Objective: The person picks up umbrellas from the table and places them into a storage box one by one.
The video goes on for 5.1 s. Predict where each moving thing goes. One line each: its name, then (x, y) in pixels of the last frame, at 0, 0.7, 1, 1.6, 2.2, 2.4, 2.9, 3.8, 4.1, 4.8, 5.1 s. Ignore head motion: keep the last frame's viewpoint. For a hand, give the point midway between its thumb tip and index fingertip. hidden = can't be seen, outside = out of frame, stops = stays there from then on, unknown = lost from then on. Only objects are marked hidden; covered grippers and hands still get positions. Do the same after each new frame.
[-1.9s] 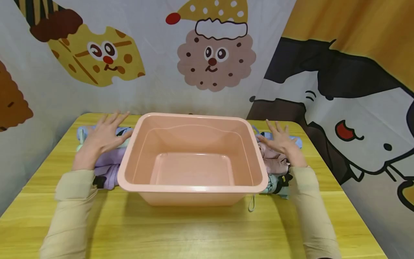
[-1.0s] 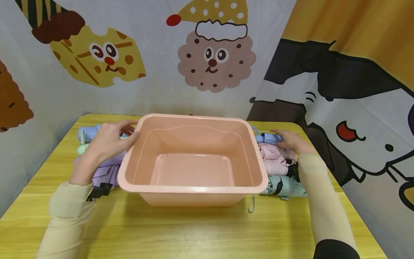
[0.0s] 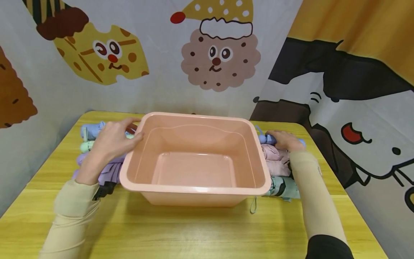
blue folded umbrella: (281, 140) (279, 139) (279, 135) (276, 124) (273, 113) (270, 110) (258, 104) (214, 116) (199, 124) (182, 145) (179, 149)
right hand: (272, 140) (274, 135) (271, 130) (270, 119) (266, 109) (264, 105) (251, 103) (202, 123) (188, 132) (172, 154) (167, 158)

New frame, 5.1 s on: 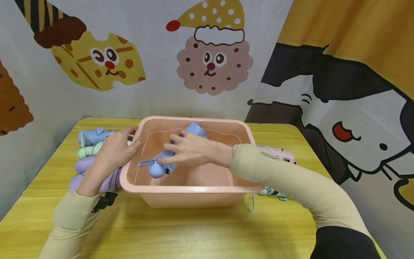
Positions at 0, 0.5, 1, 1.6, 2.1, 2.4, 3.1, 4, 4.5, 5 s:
blue folded umbrella: (177, 150) (176, 155) (174, 158) (173, 160) (172, 160) (172, 161) (176, 171) stops
right hand: (166, 160) (165, 165) (164, 168) (163, 166) (163, 165) (163, 165) (163, 162) (170, 139) (190, 124) (222, 115)

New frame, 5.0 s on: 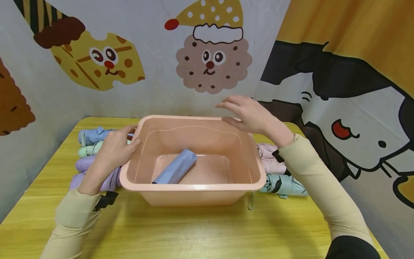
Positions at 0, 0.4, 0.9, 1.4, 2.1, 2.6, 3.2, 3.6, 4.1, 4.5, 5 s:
right hand: (221, 114) (247, 116) (261, 131) (262, 143) (260, 149) (258, 150) (258, 150) (258, 150) (259, 152) (259, 151) (262, 147)

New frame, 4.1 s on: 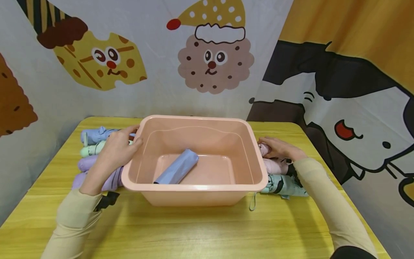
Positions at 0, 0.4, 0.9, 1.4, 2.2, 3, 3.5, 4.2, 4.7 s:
pink folded umbrella: (275, 150) (275, 150) (275, 147) (277, 143) (276, 135) (276, 128) (272, 122) (268, 114) (259, 109)
right hand: (260, 152) (261, 151) (263, 147) (267, 143) (268, 136) (269, 128) (265, 122) (259, 114) (249, 111)

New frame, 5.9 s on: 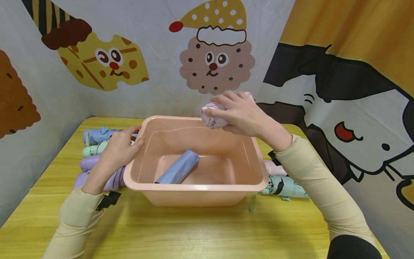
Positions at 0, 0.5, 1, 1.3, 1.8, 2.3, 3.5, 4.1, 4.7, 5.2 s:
pink folded umbrella: (226, 111) (211, 117) (197, 127) (190, 134) (184, 147) (181, 152) (178, 160) stops
right hand: (214, 120) (198, 128) (183, 141) (175, 148) (172, 161) (171, 166) (170, 173) (170, 174) (170, 167) (177, 152)

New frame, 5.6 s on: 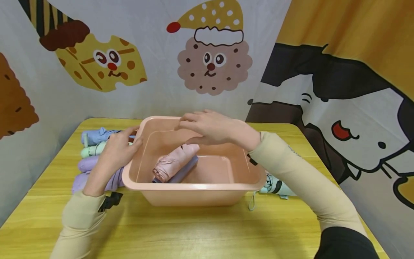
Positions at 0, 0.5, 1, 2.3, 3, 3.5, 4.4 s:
pink folded umbrella with black trim: (286, 162) (286, 162) (286, 162) (286, 162) (286, 162) (276, 165) (276, 164)
right hand: (182, 137) (204, 126) (241, 122) (264, 162) stops

